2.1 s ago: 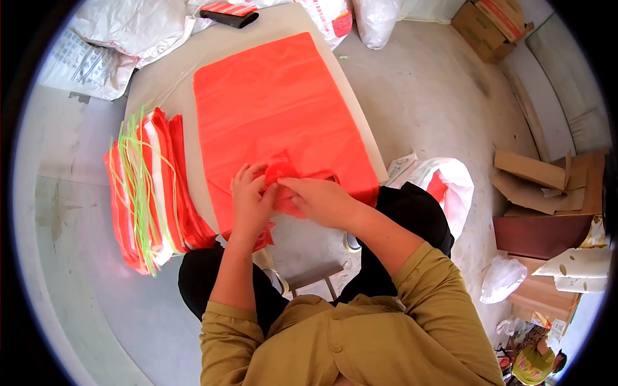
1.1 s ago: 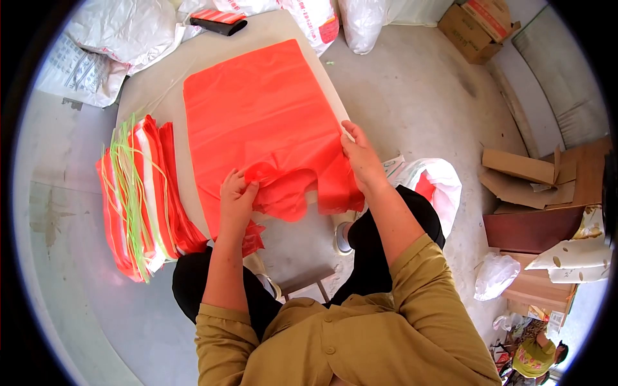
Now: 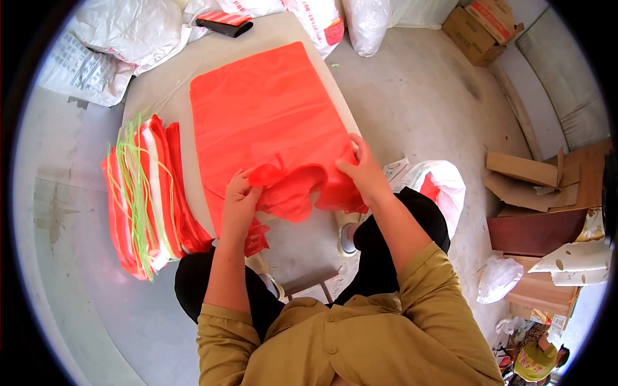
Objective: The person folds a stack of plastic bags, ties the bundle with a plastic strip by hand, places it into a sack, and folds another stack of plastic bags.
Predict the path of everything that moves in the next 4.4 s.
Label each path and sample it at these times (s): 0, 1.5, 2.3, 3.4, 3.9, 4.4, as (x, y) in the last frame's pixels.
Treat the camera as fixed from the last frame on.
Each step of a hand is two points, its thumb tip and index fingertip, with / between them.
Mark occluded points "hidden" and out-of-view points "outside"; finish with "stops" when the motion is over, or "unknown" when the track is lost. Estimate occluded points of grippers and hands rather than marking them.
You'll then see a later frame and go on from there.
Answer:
left hand: (261, 181)/(267, 180) (267, 205)/(277, 195) (265, 206)/(277, 181) (271, 194)/(268, 172) (270, 191)/(269, 171) (264, 189)/(266, 170)
right hand: (337, 159)/(347, 135) (301, 161)/(300, 161) (285, 167)/(285, 147) (287, 172)/(290, 169) (297, 183)/(281, 172) (294, 177)/(281, 166)

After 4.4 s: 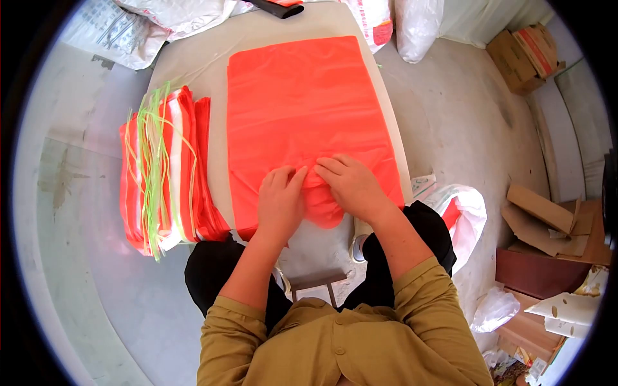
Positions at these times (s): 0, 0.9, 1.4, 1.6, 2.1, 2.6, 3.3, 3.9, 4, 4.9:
left hand: (298, 189)/(304, 170) (249, 202)/(232, 178) (241, 186)/(252, 169) (256, 176)/(273, 160) (260, 167)/(286, 155) (260, 169)/(287, 158) (284, 177)/(300, 165) (311, 197)/(309, 170) (311, 198)/(310, 172) (299, 195)/(308, 177)
right hand: (332, 182)/(320, 168) (340, 178)/(329, 167) (341, 190)/(328, 178) (339, 193)/(327, 178) (322, 191)/(321, 157) (327, 198)/(326, 187) (326, 190)/(323, 182) (327, 185)/(324, 175) (327, 182)/(325, 170) (333, 188)/(318, 175)

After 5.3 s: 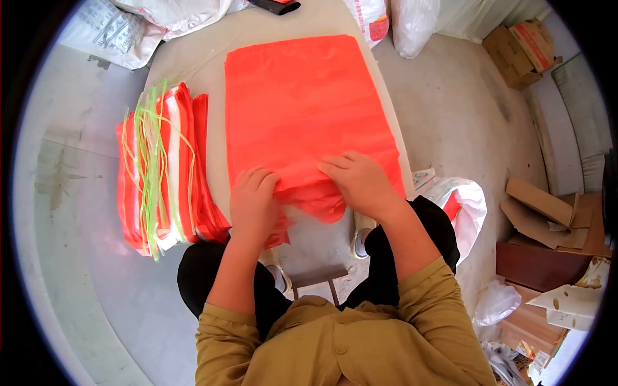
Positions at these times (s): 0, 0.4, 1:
left hand: (268, 193)/(276, 174) (267, 206)/(266, 201) (267, 182)/(259, 188)
right hand: (338, 180)/(324, 167) (348, 195)/(351, 190) (372, 166)/(375, 142)

